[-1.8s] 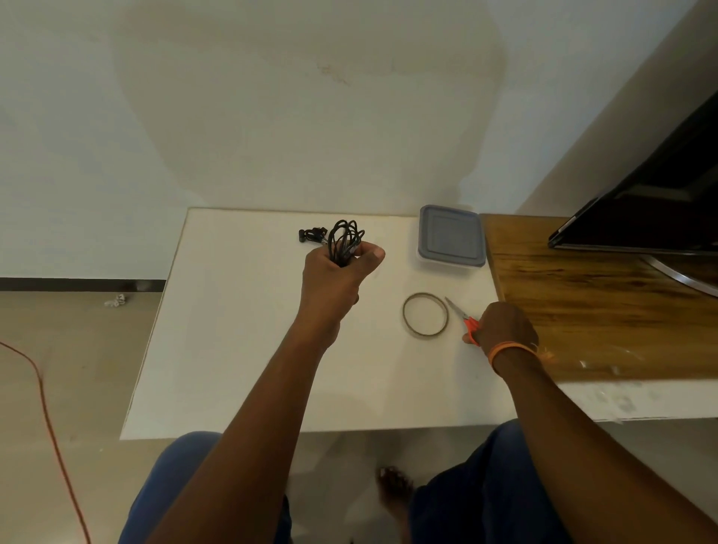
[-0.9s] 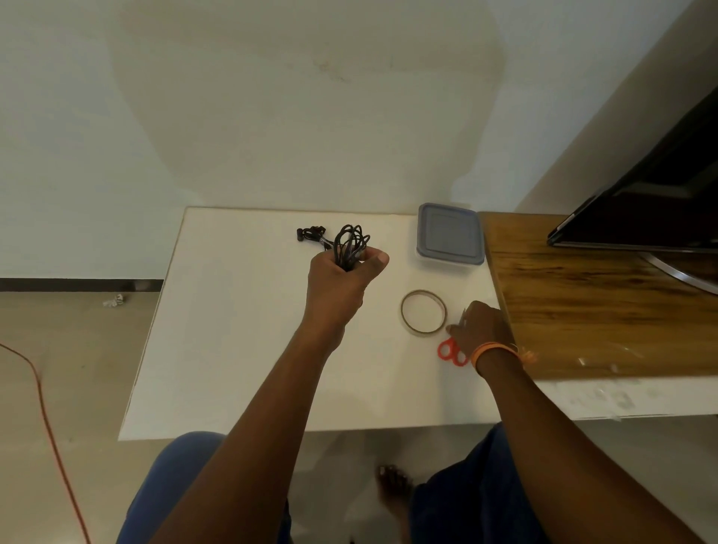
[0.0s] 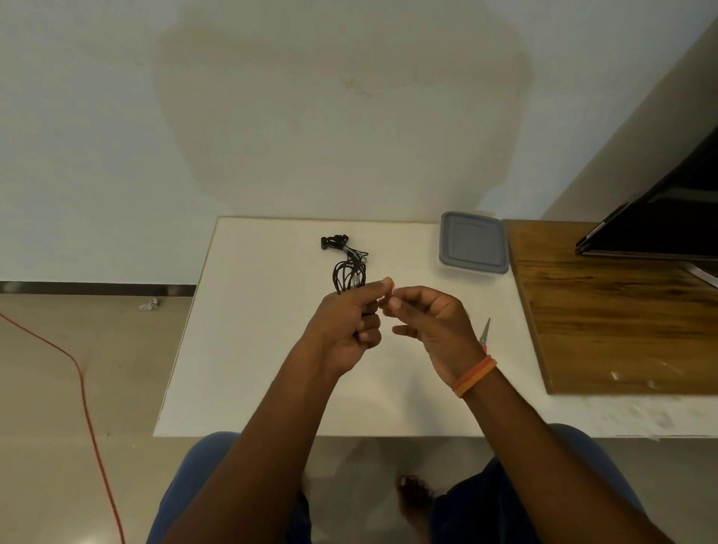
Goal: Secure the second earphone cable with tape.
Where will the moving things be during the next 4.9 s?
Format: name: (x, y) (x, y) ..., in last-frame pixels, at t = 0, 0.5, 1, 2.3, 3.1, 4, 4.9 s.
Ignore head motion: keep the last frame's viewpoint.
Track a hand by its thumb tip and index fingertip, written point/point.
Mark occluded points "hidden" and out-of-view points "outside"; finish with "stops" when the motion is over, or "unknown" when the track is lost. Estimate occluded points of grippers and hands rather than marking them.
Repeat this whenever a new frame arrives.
coiled black cable: (349, 282) (350, 281) (345, 275) (365, 288) (368, 274) (378, 290) (388, 270)
left hand: (392, 285)/(384, 293) (395, 288)/(392, 287) (387, 281)/(384, 281) (395, 283)/(367, 311) (385, 274)/(382, 292) (390, 278)/(400, 291) (384, 276)/(384, 294)
right hand: (393, 302)/(389, 292) (401, 292)/(400, 291) (396, 323)/(402, 314) (410, 295)/(404, 294) (400, 261)/(369, 268) (406, 247)/(372, 255) (395, 254)/(382, 247)

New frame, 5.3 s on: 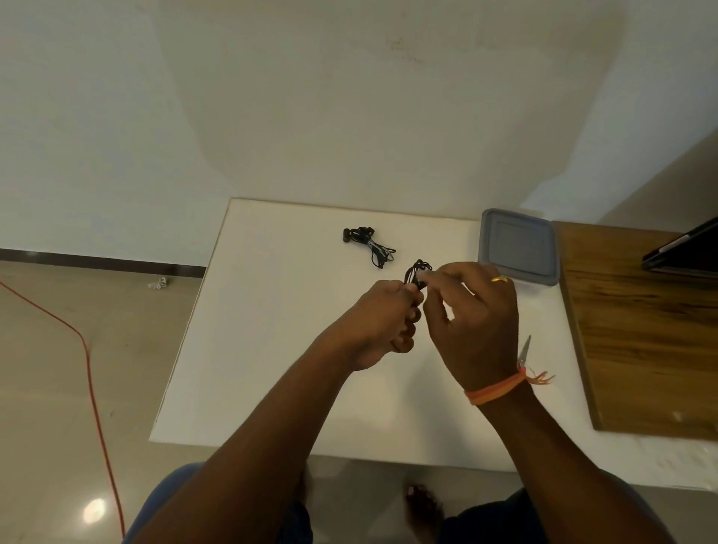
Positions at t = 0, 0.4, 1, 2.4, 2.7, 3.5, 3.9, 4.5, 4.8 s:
coiled black cable: (416, 278) (412, 277) (409, 274) (413, 269) (400, 247) (444, 264) (442, 309) (451, 299) (456, 311)
left hand: (412, 288)/(419, 307) (410, 286)/(414, 306) (409, 282)/(409, 300) (399, 272)/(402, 294) (389, 247)/(403, 273) (429, 258)/(432, 293) (429, 296)/(424, 332) (441, 286)/(425, 302) (447, 294)/(439, 315)
right hand: (434, 280)/(434, 271) (425, 279)/(430, 271) (420, 285)/(423, 274) (424, 286)/(416, 268) (421, 288)/(429, 259) (438, 298)/(425, 288) (432, 316)/(429, 279) (459, 281)/(444, 270) (462, 289)/(440, 289)

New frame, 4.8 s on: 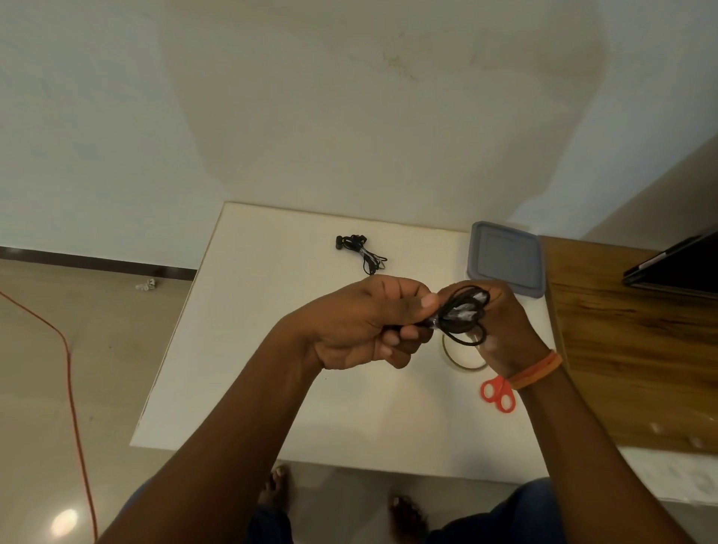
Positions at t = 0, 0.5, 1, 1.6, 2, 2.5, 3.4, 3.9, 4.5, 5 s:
coiled black cable: (443, 319) (420, 261) (453, 317) (438, 334) (433, 330) (422, 316) (422, 275) (425, 260) (435, 331) (426, 303)
left hand: (435, 302)/(427, 322) (408, 254)/(401, 279) (447, 306)/(435, 316) (430, 323)/(419, 333) (425, 319)/(413, 320) (423, 305)/(427, 312) (409, 265)/(403, 272) (407, 250)/(419, 263) (428, 316)/(426, 328) (417, 289)/(413, 302)
right hand: (450, 298)/(428, 297) (450, 284)/(438, 316) (439, 299)/(427, 307) (429, 311)/(425, 308) (425, 301)/(422, 296) (423, 298)/(422, 285) (465, 265)/(422, 276) (428, 295)/(414, 271) (449, 292)/(435, 278) (446, 306)/(432, 281)

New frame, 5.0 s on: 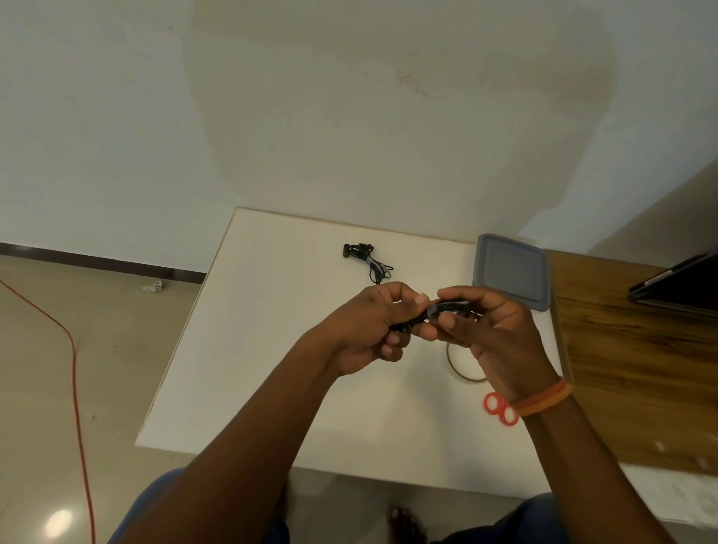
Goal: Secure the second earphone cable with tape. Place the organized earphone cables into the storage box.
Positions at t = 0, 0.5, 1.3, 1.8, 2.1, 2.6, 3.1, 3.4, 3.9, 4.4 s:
coiled black cable: (432, 312) (422, 319) (420, 309) (338, 288) (339, 281) (330, 288) stops
gray square lid: (512, 270) (512, 270) (512, 270) (512, 270) (512, 270) (476, 256) (392, 380) (383, 387) stops
clear plastic storage box: (510, 282) (510, 282) (510, 282) (510, 282) (510, 282) (474, 267) (393, 392) (382, 400) (381, 388) (385, 398)
left hand: (423, 298)/(419, 311) (436, 337)/(440, 309) (418, 309)/(417, 313) (337, 286)/(334, 284) (325, 284)/(328, 302) (312, 271)/(313, 260) (355, 386)/(341, 349) (355, 410)/(331, 358) (439, 427)/(410, 403) (369, 462)/(378, 420)
right hand: (452, 316)/(439, 290) (444, 308)/(441, 302) (440, 276)/(424, 309) (492, 292)/(485, 312) (503, 288)/(488, 305) (484, 290)/(471, 303) (429, 383)/(431, 409) (423, 382)/(428, 402) (435, 403)/(426, 402) (423, 423)/(418, 415)

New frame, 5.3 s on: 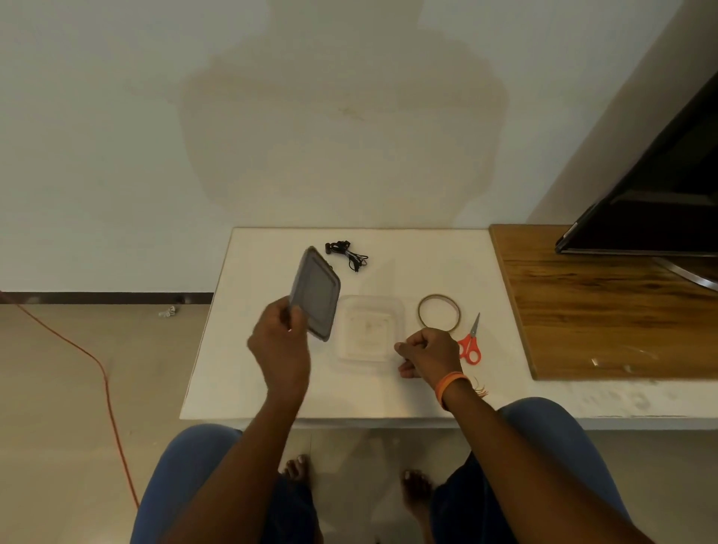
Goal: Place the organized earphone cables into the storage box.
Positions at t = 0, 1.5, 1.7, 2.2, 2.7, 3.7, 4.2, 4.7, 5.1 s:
coiled black cable: hidden (321, 278) (324, 266) (374, 324) (357, 331) stops
black earphone bundle: (347, 254) (347, 254) (347, 254) (347, 254) (347, 254) (354, 257) (394, 304) (386, 319) (387, 327)
gray square lid: (316, 293) (300, 343) (300, 343) (300, 343) (300, 343) (300, 343) (300, 343) (300, 343) (317, 341)
clear plastic storage box: (369, 331) (380, 323) (377, 318) stops
left hand: (292, 309)/(299, 302) (312, 284)/(310, 286) (324, 272)/(329, 279) (375, 325)/(370, 328) (346, 322)/(343, 317) (345, 318)/(344, 324) (346, 318)/(347, 316) (348, 319)/(345, 324) (314, 331)/(300, 311)
right hand: (398, 346)/(406, 348) (406, 325)/(417, 333) (407, 310)/(424, 297) (376, 321)/(374, 326) (355, 328)/(370, 320) (367, 262)/(372, 255) (395, 313)/(400, 318) (381, 330)/(399, 347) (399, 301)/(409, 327)

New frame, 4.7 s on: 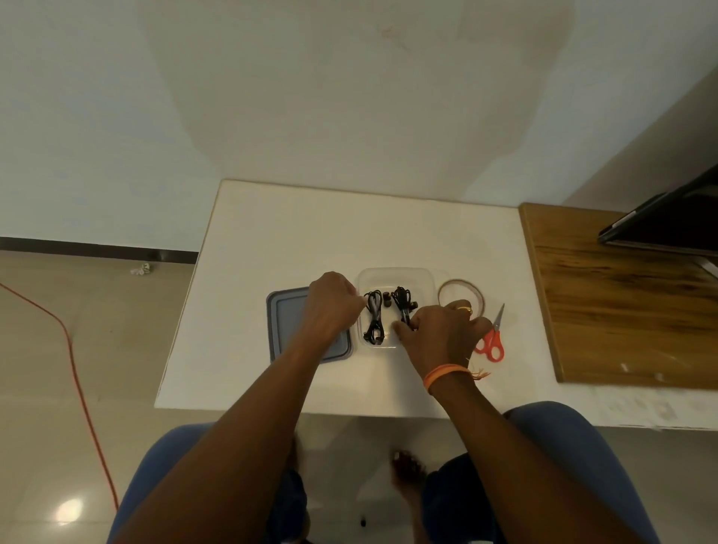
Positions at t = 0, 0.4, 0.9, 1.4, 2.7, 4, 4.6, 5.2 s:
gray square lid: (293, 322) (320, 324) (318, 241) (407, 302) (400, 307) (395, 301) (391, 334) (387, 329)
clear plastic storage box: (395, 306) (395, 306) (395, 306) (395, 306) (400, 319) (395, 313) (391, 341) (387, 337)
left hand: (360, 303)/(356, 309) (317, 313)/(302, 287) (318, 250)/(300, 256) (408, 300)/(379, 280) (374, 317)/(358, 314) (366, 313)/(356, 323) (370, 291)/(351, 282) (354, 299)/(352, 302)
right hand: (397, 317)/(417, 338) (423, 287)/(431, 317) (427, 266)/(423, 291) (433, 296)/(438, 298) (432, 310)/(440, 303) (429, 310)/(432, 330) (423, 281)/(435, 308) (411, 307)/(427, 319)

